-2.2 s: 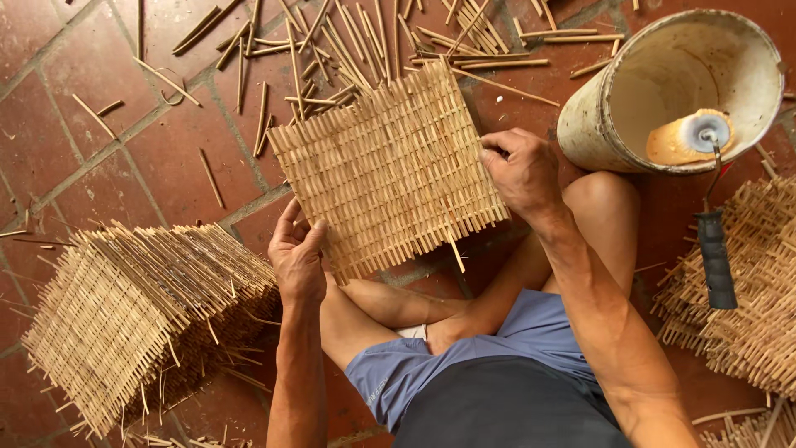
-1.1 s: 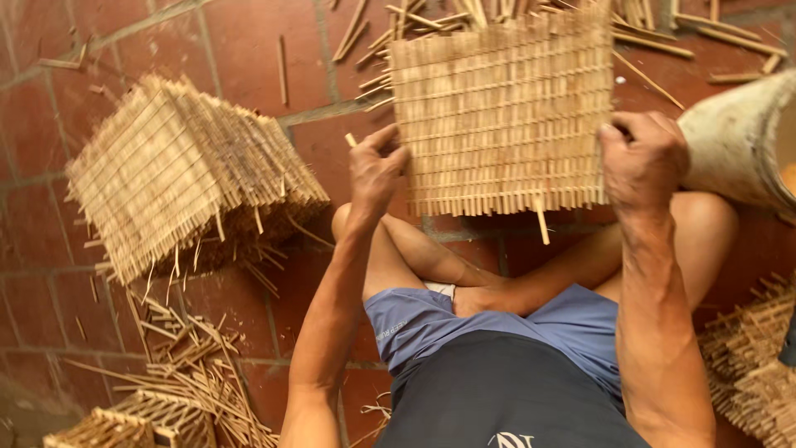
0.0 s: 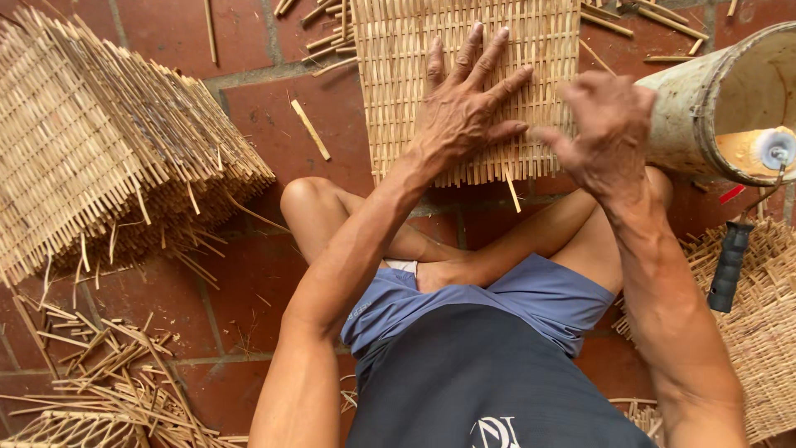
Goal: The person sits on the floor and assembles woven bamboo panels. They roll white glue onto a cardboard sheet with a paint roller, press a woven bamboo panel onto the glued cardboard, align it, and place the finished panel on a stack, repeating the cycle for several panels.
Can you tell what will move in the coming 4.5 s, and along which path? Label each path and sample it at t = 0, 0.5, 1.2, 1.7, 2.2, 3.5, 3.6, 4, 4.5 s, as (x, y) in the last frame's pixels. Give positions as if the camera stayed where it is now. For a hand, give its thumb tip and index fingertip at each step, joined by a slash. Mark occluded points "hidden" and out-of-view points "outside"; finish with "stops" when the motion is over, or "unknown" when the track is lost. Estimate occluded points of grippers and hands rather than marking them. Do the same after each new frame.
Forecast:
woven bamboo panel: (468, 81) (472, 84) (482, 68) (460, 88) (442, 90) (461, 94) (463, 94) (452, 108) (431, 138)
left hand: (526, 129)/(531, 66) (520, 124)/(531, 65) (528, 120)/(528, 58) (462, 81)/(481, 49) (350, 115)/(331, 91) (359, 113)/(346, 95) (361, 115)/(346, 92) (349, 136)/(334, 114) (337, 161)/(330, 146)
right hand: (532, 132)/(561, 90) (509, 173)/(522, 106) (509, 30)/outside (557, 103)/(560, 105) (534, 101)/(543, 103) (560, 122)/(553, 106) (564, 116)/(560, 102) (549, 139)/(543, 123) (526, 191)/(531, 181)

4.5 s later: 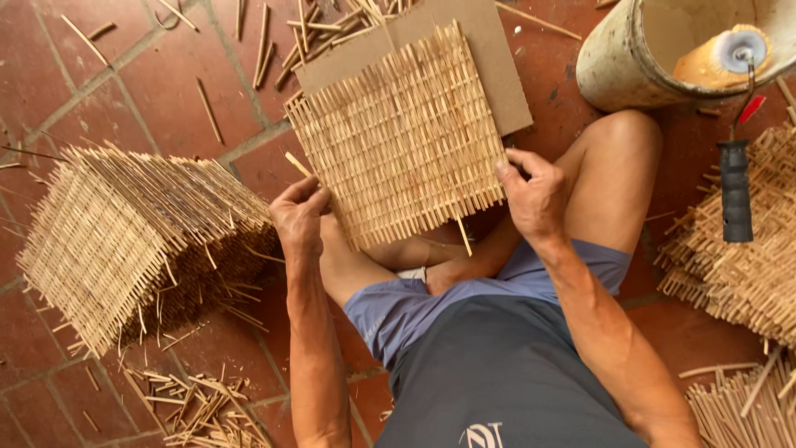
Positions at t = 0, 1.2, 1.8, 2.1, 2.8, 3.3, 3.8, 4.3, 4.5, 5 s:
woven bamboo panel: (398, 139) (436, 129) (415, 148) (373, 130) (416, 131) (417, 128) (414, 130) (416, 127) (418, 126) (411, 138)
left hand: (325, 186)/(318, 175) (352, 184)/(341, 171) (337, 188)/(327, 171) (251, 184)/(221, 163) (335, 174)/(325, 157) (343, 169)/(335, 156) (344, 172)/(334, 157) (342, 169)/(330, 155) (343, 168)/(329, 154) (337, 174)/(330, 159)
right hand: (502, 161)/(507, 150) (524, 151)/(529, 139) (523, 160)/(524, 139) (527, 114)/(535, 77) (523, 142)/(518, 121) (521, 138)/(528, 125) (522, 138)/(525, 122) (524, 133)/(529, 117) (523, 136)/(528, 118) (520, 159)/(520, 129)

